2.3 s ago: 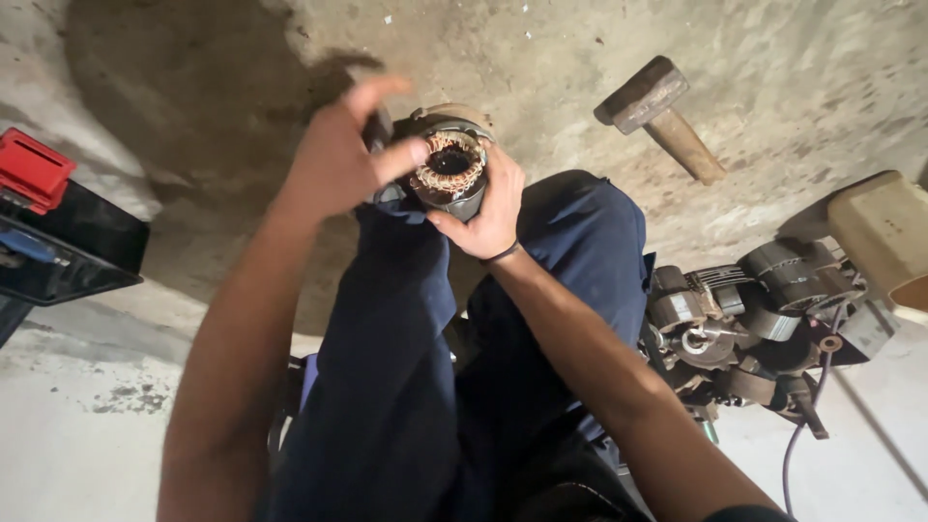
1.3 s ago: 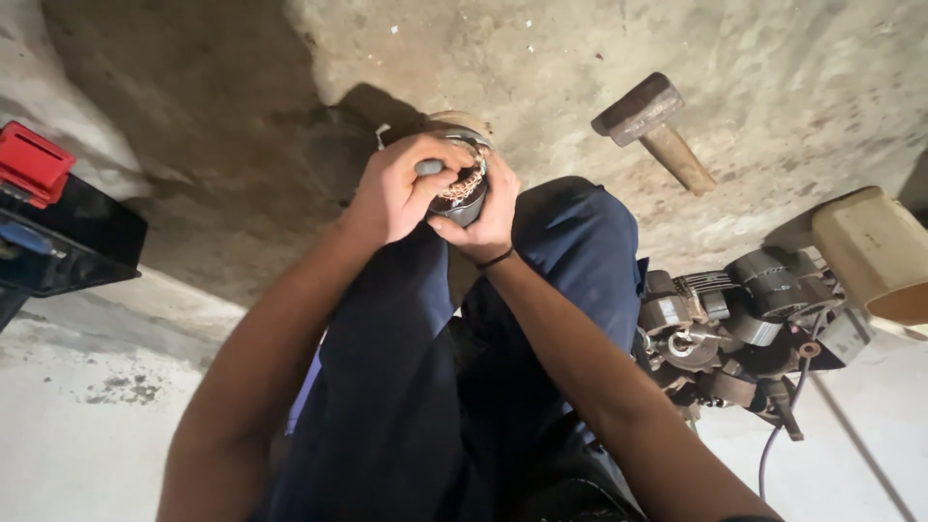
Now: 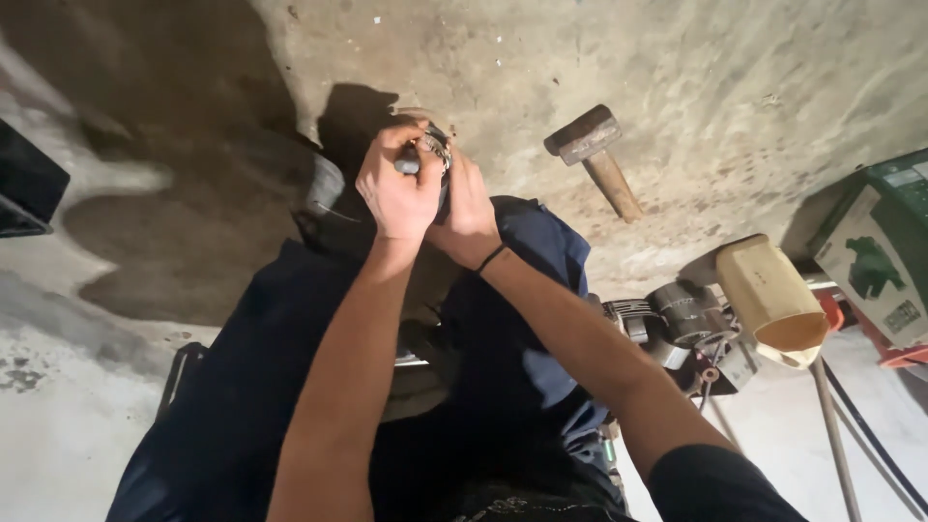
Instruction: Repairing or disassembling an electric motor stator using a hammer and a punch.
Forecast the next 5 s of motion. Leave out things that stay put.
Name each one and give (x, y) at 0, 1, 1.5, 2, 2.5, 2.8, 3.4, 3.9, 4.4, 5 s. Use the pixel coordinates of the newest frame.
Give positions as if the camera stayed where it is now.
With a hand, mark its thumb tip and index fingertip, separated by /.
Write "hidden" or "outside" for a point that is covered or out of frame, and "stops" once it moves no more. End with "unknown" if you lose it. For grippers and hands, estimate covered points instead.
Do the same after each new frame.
wooden-handled club hammer: (596, 160) (569, 177) (496, 189) (529, 166) (573, 165) (590, 167) (598, 145) stops
steel punch: (410, 162) (417, 163) (424, 164) (430, 165) (444, 163) (402, 175) (324, 155) (325, 205) (322, 208) (361, 198)
copper-wound motor stator: (434, 162) hidden hidden hidden hidden (424, 194) (397, 193) (383, 189) (384, 199) (391, 198)
left hand: (424, 141)/(416, 134) (419, 156)/(407, 135) (432, 166)/(428, 146) (440, 165)/(427, 139) (444, 165)/(431, 156) (423, 168)/(414, 166) (347, 164)/(332, 151) (351, 209)/(344, 190) (353, 213)/(347, 199) (382, 212)/(365, 178)
right hand: (412, 215)/(448, 143) (560, 210)/(561, 190) (511, 231)/(515, 193) (529, 229)/(531, 192) (544, 225)/(548, 201) (570, 205)/(577, 190) (390, 244)/(431, 182) (367, 239)/(426, 168) (360, 249)/(424, 173) (376, 253)/(405, 198)

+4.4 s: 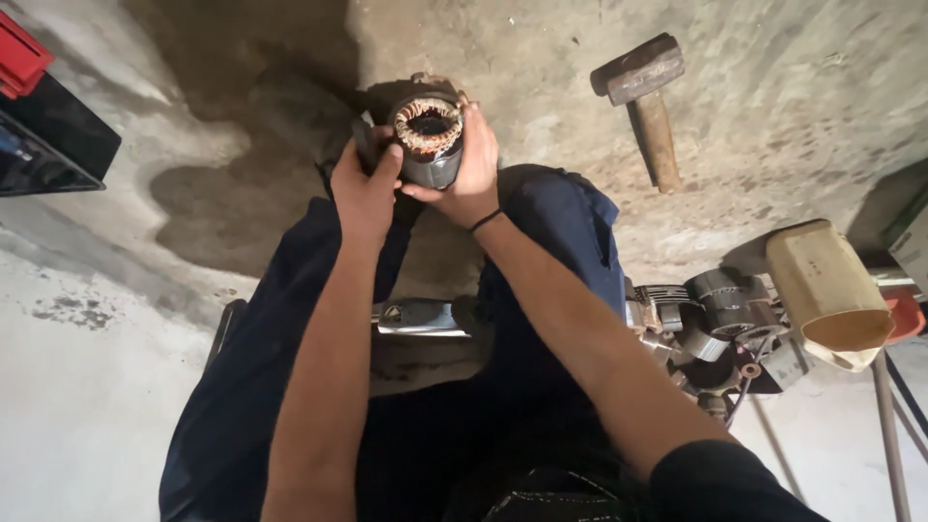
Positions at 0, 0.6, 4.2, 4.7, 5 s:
steel punch: (365, 142) (404, 130) hidden hidden hidden
left hand: (395, 148)/(390, 135) (424, 145)/(408, 109) unknown
right hand: (401, 189)/(470, 109) (417, 193)/(449, 133) unknown

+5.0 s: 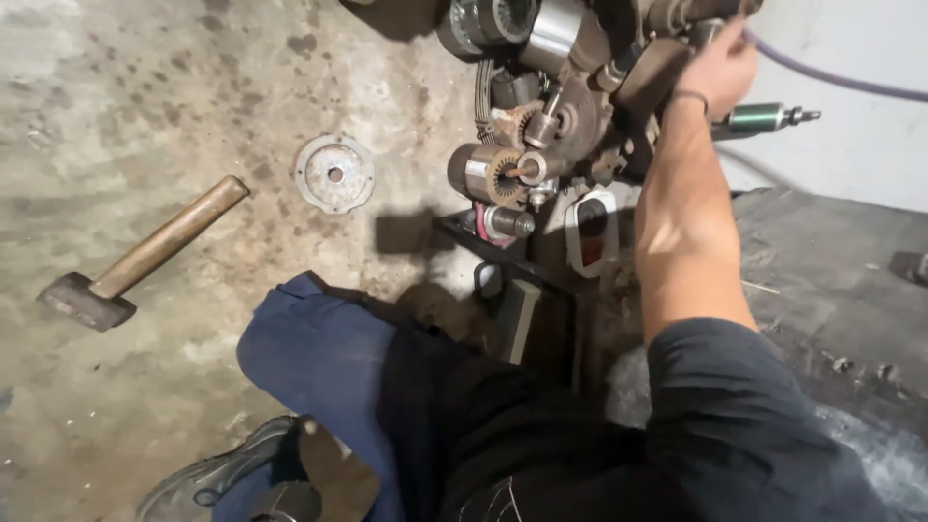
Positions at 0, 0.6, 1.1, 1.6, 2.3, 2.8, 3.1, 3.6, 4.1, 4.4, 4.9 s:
wooden-handled club hammer: (142, 258) (142, 258) (142, 258) (142, 258) (142, 258) (142, 258) (142, 258) (142, 258) (142, 258) (142, 258) (56, 264)
copper-wound motor stator: hidden outside outside outside outside outside outside (11, 501) outside outside hidden
rusty bare stator core: (652, 78) (454, 89) (357, 94) outside (28, 440) stops
right hand: (739, 17)/(736, 28) (635, 27)/(635, 47) (378, 111)/(394, 68) (14, 489)/(6, 491) outside outside outside outside (56, 483)/outside (44, 448)/outside (73, 311)/(43, 285)

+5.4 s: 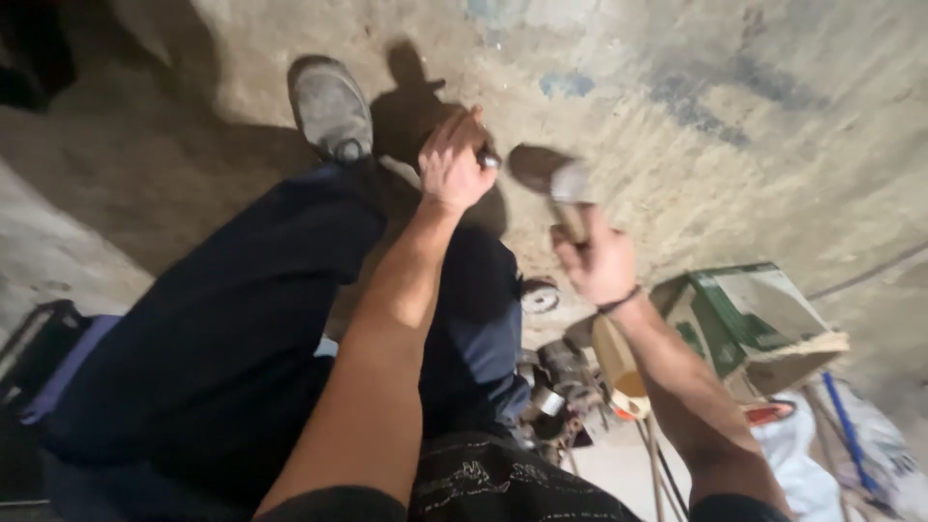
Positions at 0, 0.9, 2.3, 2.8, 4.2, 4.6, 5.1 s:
wooden-handled club hammer: (566, 207) (616, 171) (576, 174) (576, 174) (576, 174) (576, 174) (563, 173)
steel punch: (489, 160) (476, 148) (472, 142) (453, 127) (457, 94) (467, 98) (452, 108)
copper-wound motor stator: hidden hidden (477, 129) (487, 110) (457, 119) hidden hidden
left hand: (485, 144)/(478, 117) (479, 131)/(475, 122) (479, 153)/(464, 143) (481, 137)/(476, 120) (469, 108)/(476, 98) (499, 96)/(477, 98) (474, 92)/(462, 81)
right hand: (562, 238)/(572, 211) (592, 205)/(606, 181) (424, 157)/(494, 127) (433, 146)/(493, 120) (405, 156)/(476, 117) (431, 126)/(470, 99) (561, 176)/(580, 163)

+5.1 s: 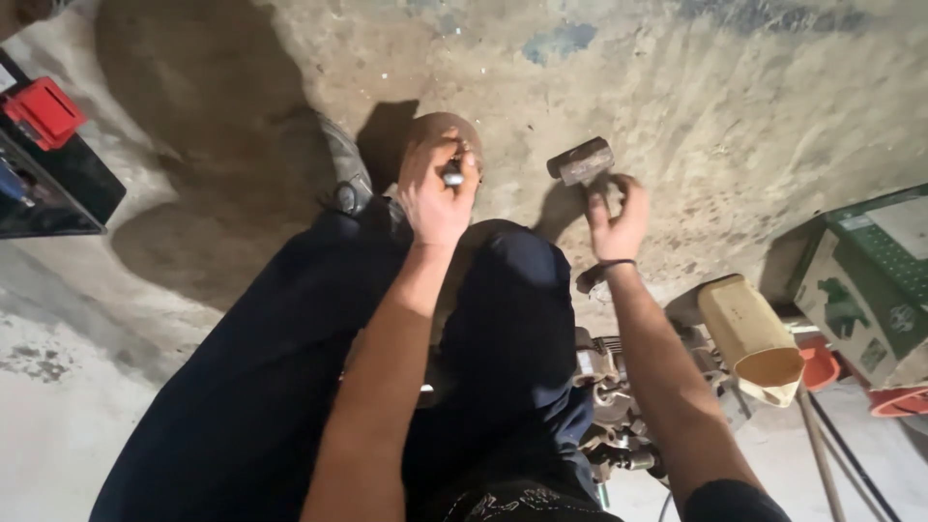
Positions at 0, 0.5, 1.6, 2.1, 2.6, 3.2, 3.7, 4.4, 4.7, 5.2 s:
wooden-handled club hammer: (596, 191) (598, 202) (828, 254) (877, 240) (789, 279) (614, 225) (601, 218) (605, 209) (589, 207) (523, 217)
steel punch: (452, 174) (463, 167) (480, 171) (469, 156) (466, 165) (406, 161) (457, 183) (456, 198) (449, 194) (474, 193)
left hand: (471, 153)/(457, 145) (472, 148)/(458, 153) (470, 151)/(454, 135) (463, 149)/(455, 148) (471, 160)/(457, 151) (422, 156)/(418, 145) (475, 190)/(477, 178) (474, 200)/(472, 190) (464, 163)/(457, 175) (472, 165)/(462, 152)
right hand: (594, 193)/(615, 174) (589, 235)/(607, 217) (666, 255)/(681, 256) (579, 218)/(594, 195) (725, 251)/(743, 226) (595, 252)/(600, 243) (585, 234)/(591, 235) (589, 223)/(594, 224) (582, 231)/(593, 225) (532, 246)/(544, 213)

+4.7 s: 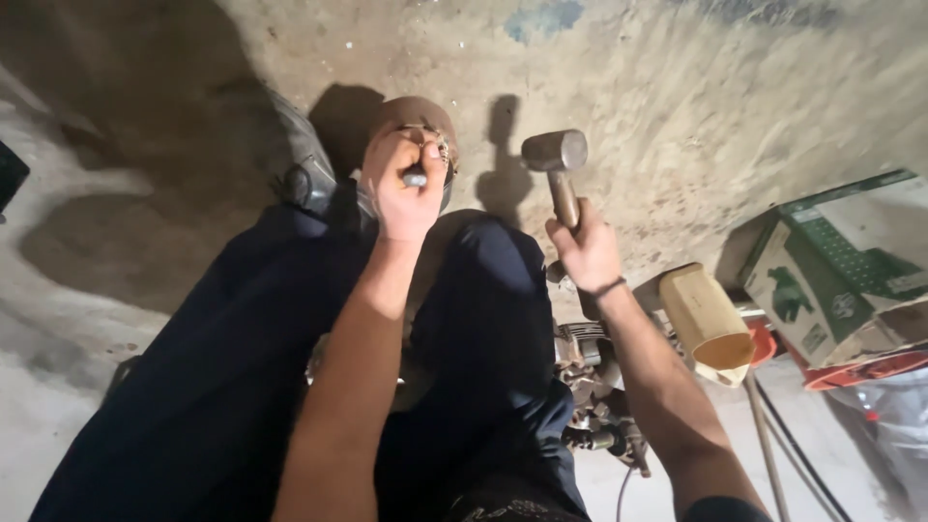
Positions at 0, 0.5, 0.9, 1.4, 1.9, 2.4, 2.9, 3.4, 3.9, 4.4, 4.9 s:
wooden-handled club hammer: (563, 194) (474, 226) (536, 245) (539, 240) (502, 218) (484, 207) (608, 191) (583, 191) (588, 183) (601, 150) (604, 138)
steel punch: (415, 177) (442, 176) (448, 171) (457, 168) (452, 154) (444, 156) (429, 132) (406, 98) (386, 77) (412, 159) (421, 154)
copper-wound motor stator: (438, 167) (438, 167) (438, 167) (438, 167) (438, 167) (438, 167) (438, 167) (438, 167) (438, 167) (432, 155) (428, 148)
left hand: (432, 143)/(425, 155) (441, 144)/(430, 128) (442, 144)/(427, 127) (450, 142)/(423, 121) (440, 130)/(422, 114) (440, 118)/(415, 100) (445, 103)/(430, 131) (441, 103)/(441, 97) (431, 101)/(431, 108) (430, 184)/(411, 161) (439, 167)/(414, 153)
right hand: (554, 220)/(566, 213) (506, 240)/(519, 204) (567, 255)/(578, 250) (556, 257)/(566, 243) (582, 233)/(589, 227) (509, 227)/(521, 222) (590, 208)/(592, 215) (563, 211)/(566, 219) (572, 200)/(576, 211) (549, 191)/(586, 155) (383, 190)/(448, 119)

